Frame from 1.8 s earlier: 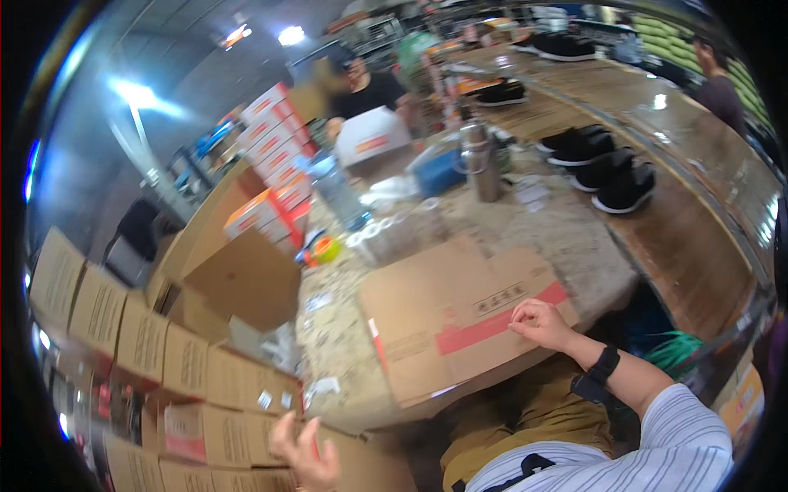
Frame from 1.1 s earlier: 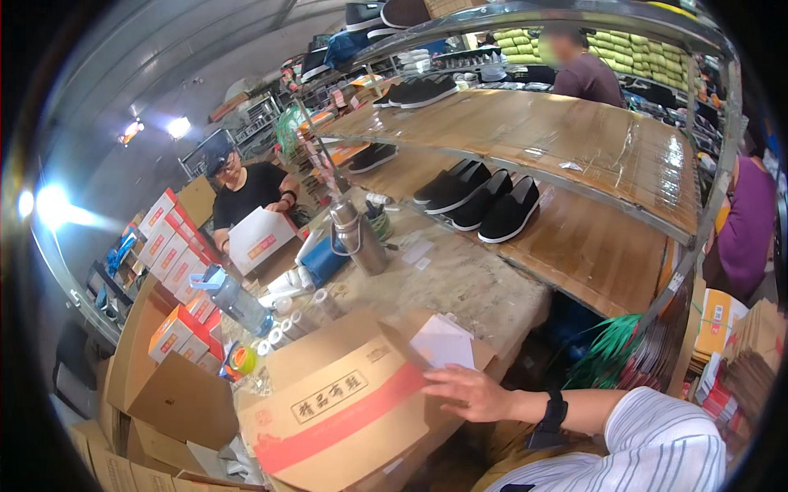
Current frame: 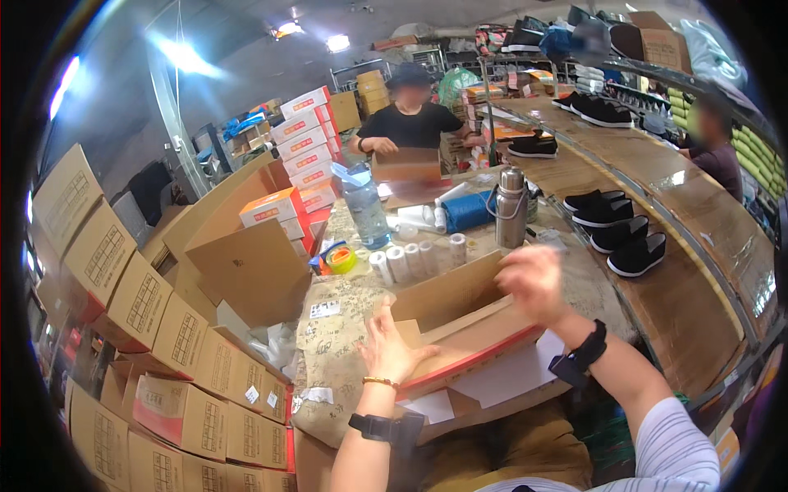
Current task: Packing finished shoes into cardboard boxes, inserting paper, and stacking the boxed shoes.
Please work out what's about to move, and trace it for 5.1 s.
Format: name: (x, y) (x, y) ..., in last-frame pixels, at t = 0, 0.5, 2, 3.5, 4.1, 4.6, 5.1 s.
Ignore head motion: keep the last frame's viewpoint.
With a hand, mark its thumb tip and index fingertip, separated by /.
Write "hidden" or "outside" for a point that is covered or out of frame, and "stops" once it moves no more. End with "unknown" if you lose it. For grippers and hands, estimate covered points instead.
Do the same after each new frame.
brown shoe box with red stripe: (456, 322) (475, 341) (463, 338) (454, 301) (459, 297) (455, 299) (448, 303)
black slip-on shoe: (638, 256) (638, 256) (638, 256) (638, 256) (638, 256) (633, 267) (590, 309)
black slip-on shoe: (619, 235) (619, 235) (619, 235) (619, 235) (619, 235) (621, 241) (632, 286)
left hand: (433, 350)/(382, 296) (432, 349)/(415, 308) (468, 392)/(456, 371) (449, 358)/(447, 349) (450, 357)/(447, 348) (444, 361)/(438, 348) (487, 347)/(480, 323)
right hand: (507, 280)/(507, 275) (513, 306)/(512, 275) (523, 448)/(509, 424) (573, 448)/(485, 423) (596, 250)/(608, 236) (628, 239)/(635, 250) (624, 295)/(621, 297)

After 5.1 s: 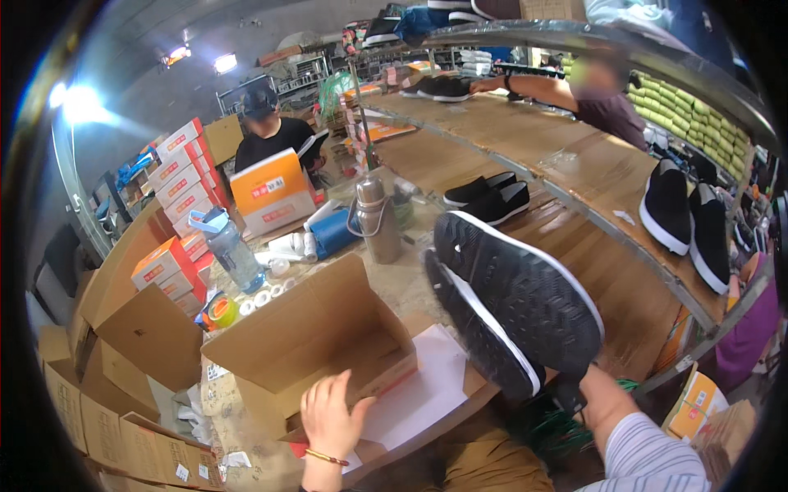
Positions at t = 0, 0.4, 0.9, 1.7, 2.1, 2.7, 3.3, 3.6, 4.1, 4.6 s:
brown shoe box with red stripe: (323, 348) (323, 348) (323, 348) (345, 392) (340, 392) (360, 412) outside outside outside hidden
black slip-on shoe: (474, 330) (340, 336) (328, 412) hidden hidden hidden hidden hidden hidden hidden
black slip-on shoe: (523, 289) (470, 343) (335, 333) hidden hidden hidden hidden hidden hidden hidden
left hand: (363, 398)/(347, 375) (322, 396)/(302, 365) (357, 426)/(362, 405) (275, 431)/(280, 424) (339, 442)/(307, 388) (346, 471)/(311, 473) unknown
right hand: (514, 304)/(510, 307) (470, 334)/(439, 327) (370, 342)/(368, 341) (396, 322)/(389, 296) (398, 390)/(344, 350) (429, 378)/(403, 357) outside outside outside/(186, 478) unknown

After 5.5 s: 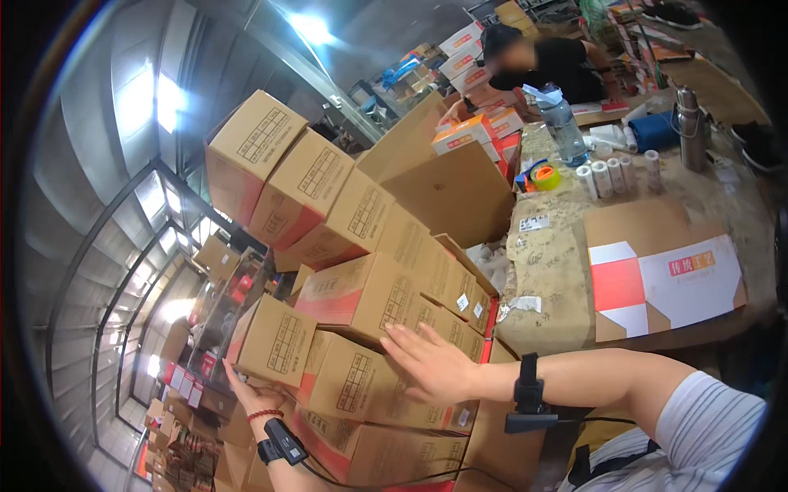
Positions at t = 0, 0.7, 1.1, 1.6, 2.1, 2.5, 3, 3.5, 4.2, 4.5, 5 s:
brown shoe box with red stripe: (357, 298) (352, 298) (360, 296) (377, 286) stops
orange and white shoe box: (659, 268) (659, 268) (659, 268) (659, 268) (659, 268) (669, 270) (668, 273) (672, 244) (677, 251) stops
brown shoe box with printed size table: (271, 342) (279, 362) (277, 357) (281, 357) hidden hidden hidden hidden hidden hidden hidden
left hand: (223, 359)/(248, 354) (229, 361)/(240, 345) (217, 364)/(229, 350) (273, 384)/(231, 383) (670, 313)/(666, 278) (630, 320)/(612, 296) (603, 329)/(591, 301) (631, 254)/(626, 238) (624, 250)/(595, 209) (633, 245)/(602, 197) (614, 238)/(593, 211)
right hand: (409, 386)/(387, 338) (378, 380)/(367, 331) (397, 366)/(390, 317) (508, 324)/(491, 285) (631, 325)/(641, 284) (707, 302)/(711, 270) (716, 323)/(729, 278) (728, 271)/(732, 234) (689, 241)/(685, 235) (740, 227)/(739, 212) (712, 244)/(721, 191)

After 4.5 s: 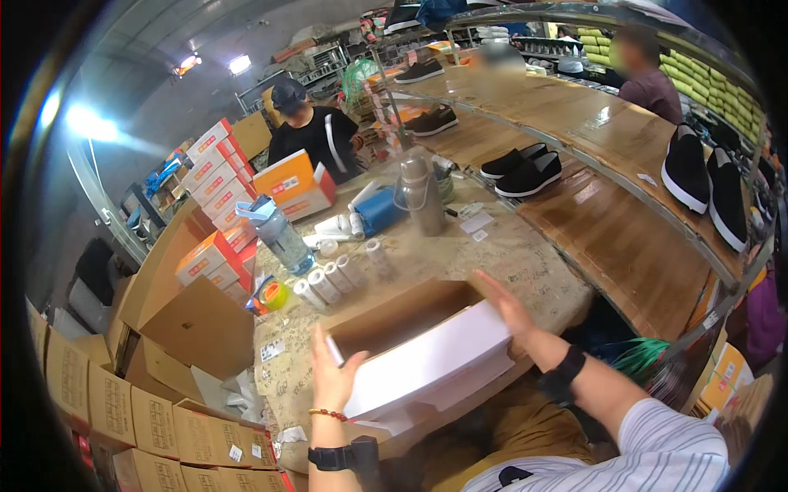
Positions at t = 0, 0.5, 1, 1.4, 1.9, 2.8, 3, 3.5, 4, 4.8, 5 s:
black shoe with thick white sole: (686, 169) (686, 169) (686, 169) (686, 169) (686, 169) (686, 173) (644, 176) (528, 296) (364, 345) hidden hidden
black shoe with thick white sole: (726, 198) (726, 198) (726, 198) (726, 198) (726, 198) (737, 189) (699, 170) (415, 322) (404, 366) hidden hidden
orange and white shoe box: (416, 351) (406, 353) (405, 363) (419, 362) (411, 389) (395, 349) (344, 397) (344, 397) (344, 397) (386, 374) (386, 372)
left hand: (362, 357)/(312, 323) (340, 357)/(312, 335) (350, 364)/(345, 348) (366, 371)/(344, 349) (374, 370)/(354, 353) (400, 384)/(398, 379) (422, 382)/(407, 356) (402, 366)/(377, 341) (408, 396)/(412, 381) (342, 398)/(343, 387) (375, 408)/(360, 365)
right hand: (495, 283)/(490, 267) (461, 316)/(458, 260) (461, 319)/(444, 276) (452, 325)/(452, 285) (467, 328)/(467, 312) (684, 160)/(698, 154) (648, 150)/(652, 147) (519, 307)/(496, 291) (413, 339)/(416, 330) (450, 286)/(446, 260) (466, 350)/(419, 320)

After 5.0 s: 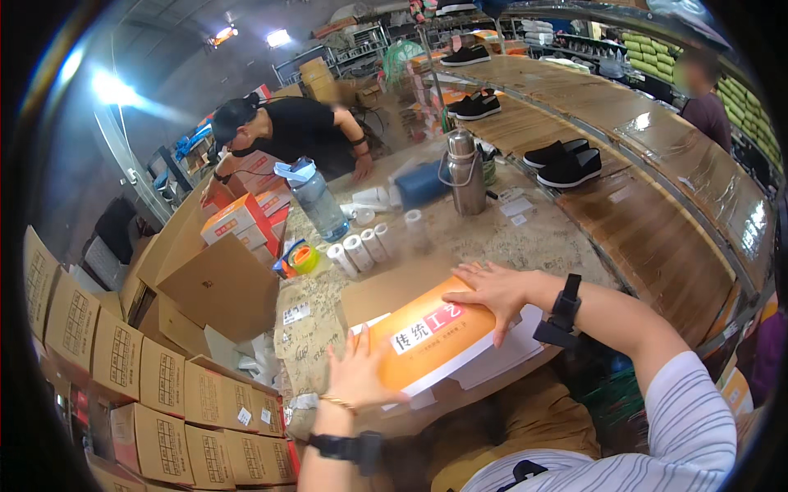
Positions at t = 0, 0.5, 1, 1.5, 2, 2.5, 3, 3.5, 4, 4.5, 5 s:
orange and white shoe box: (431, 336) (431, 326) (435, 376) outside hidden hidden hidden hidden hidden hidden hidden
left hand: (397, 382)/(387, 336) (418, 390)/(398, 333) (405, 403)/(381, 383) unknown
right hand: (495, 331)/(452, 296) (483, 342)/(446, 302) (540, 298)/(509, 303) outside (385, 467)/(365, 464) (473, 373)/(458, 368) (438, 409)/(423, 401) (429, 434)/(413, 428) (529, 402)/(523, 393) (536, 356)/(554, 328) (516, 364)/(538, 328)

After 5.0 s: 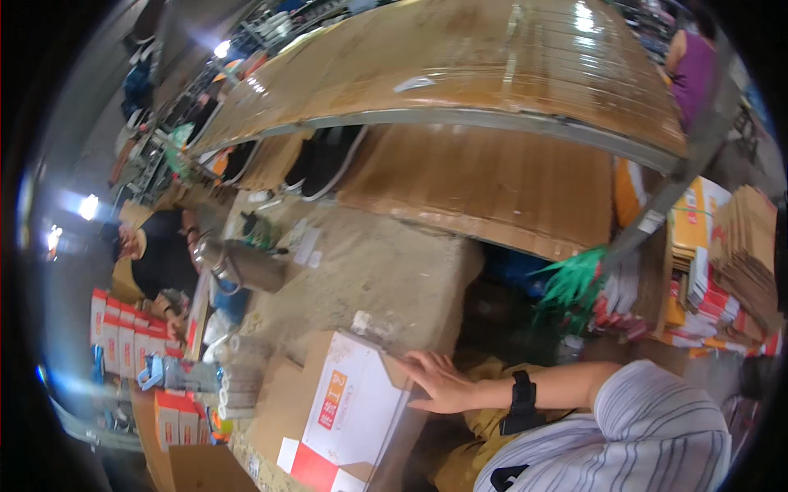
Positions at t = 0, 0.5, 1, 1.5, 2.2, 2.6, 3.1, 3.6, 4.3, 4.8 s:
bunch of flat brown box blanks: hidden (643, 381) (643, 381) (640, 380) (640, 379) (640, 382) (614, 388) (602, 351) (221, 427) (313, 426)
left hand: (348, 488)/(331, 490) (411, 443)/(390, 432) (444, 418)/(441, 407) (455, 390)/(458, 380) (459, 391)/(462, 386) (456, 392)/(454, 386) (438, 410)/(439, 398) (443, 424)/(445, 407) (297, 481)/(284, 474) (369, 474)/(357, 468)
right hand: (416, 396)/(407, 354) (593, 392)/(591, 388) (623, 409)/(626, 393) (625, 391)/(631, 373) (628, 392)/(637, 367) (629, 395)/(637, 372) (615, 410)/(615, 410) (644, 380)/(653, 370) (388, 235)/(380, 208) (381, 350)/(373, 335)

